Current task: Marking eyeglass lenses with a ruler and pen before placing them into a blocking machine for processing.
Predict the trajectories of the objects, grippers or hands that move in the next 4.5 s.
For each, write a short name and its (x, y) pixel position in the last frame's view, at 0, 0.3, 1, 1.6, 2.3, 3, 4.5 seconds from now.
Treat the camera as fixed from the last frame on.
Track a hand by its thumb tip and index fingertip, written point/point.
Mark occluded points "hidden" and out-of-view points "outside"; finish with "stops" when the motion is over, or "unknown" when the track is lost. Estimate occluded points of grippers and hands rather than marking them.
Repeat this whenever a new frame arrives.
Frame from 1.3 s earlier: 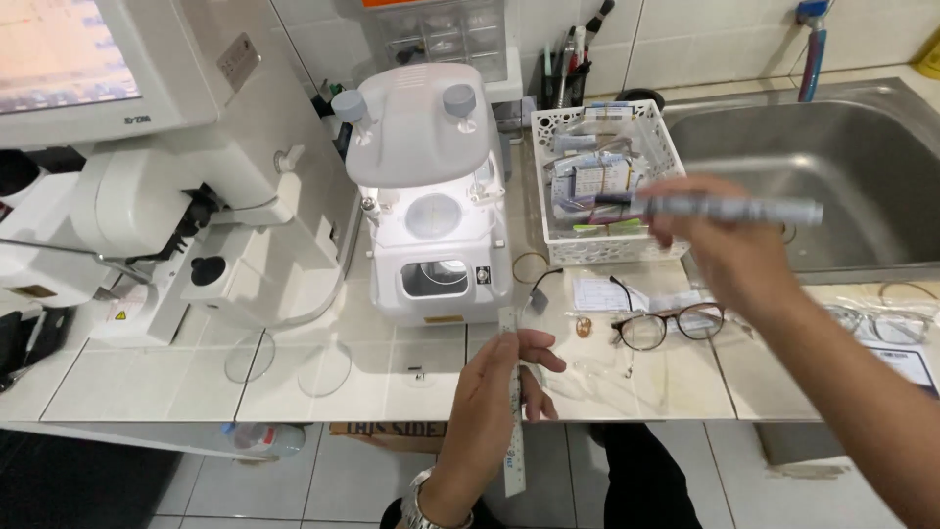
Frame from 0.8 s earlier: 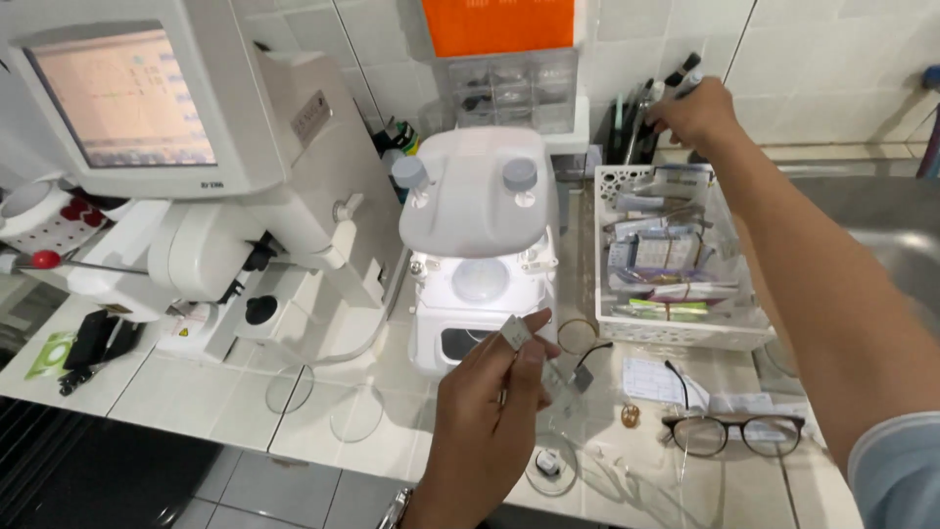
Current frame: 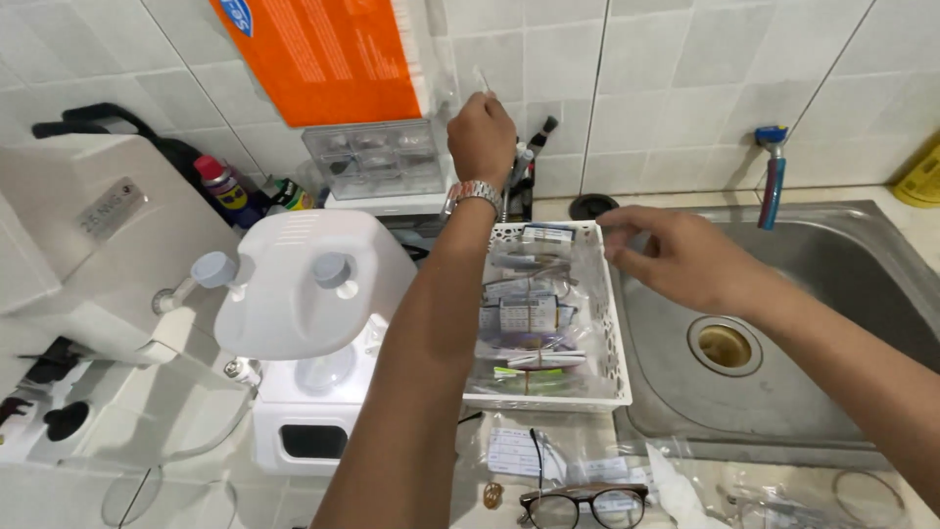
dark round-framed eyeglasses: (585, 506) (585, 506) (567, 509) (560, 515) outside outside outside
left hand: (487, 103)/(496, 121) (502, 167)/(500, 175) (408, 522)/(378, 522) (368, 528)/outside outside outside outside
right hand: (614, 254)/(599, 225) (685, 337)/(656, 317) (578, 514)/(573, 478) (569, 494)/(560, 465) (600, 522)/(600, 461) outside outside

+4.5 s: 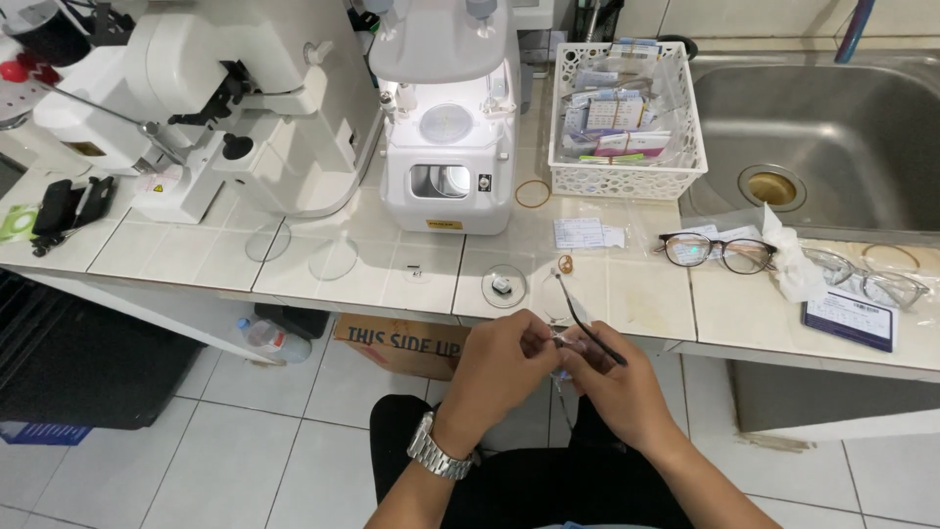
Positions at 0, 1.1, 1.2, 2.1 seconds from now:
thin half-rim eyeglasses with tag: (568, 338) (599, 338) (586, 334) (609, 238)
left hand: (557, 349)/(550, 347) (592, 376)/(580, 385) (582, 373)/(571, 381) (637, 254)/(624, 264)
right hand: (561, 352)/(563, 350) (652, 369)/(614, 337) (696, 373)/(653, 336) (653, 255)/(647, 245)

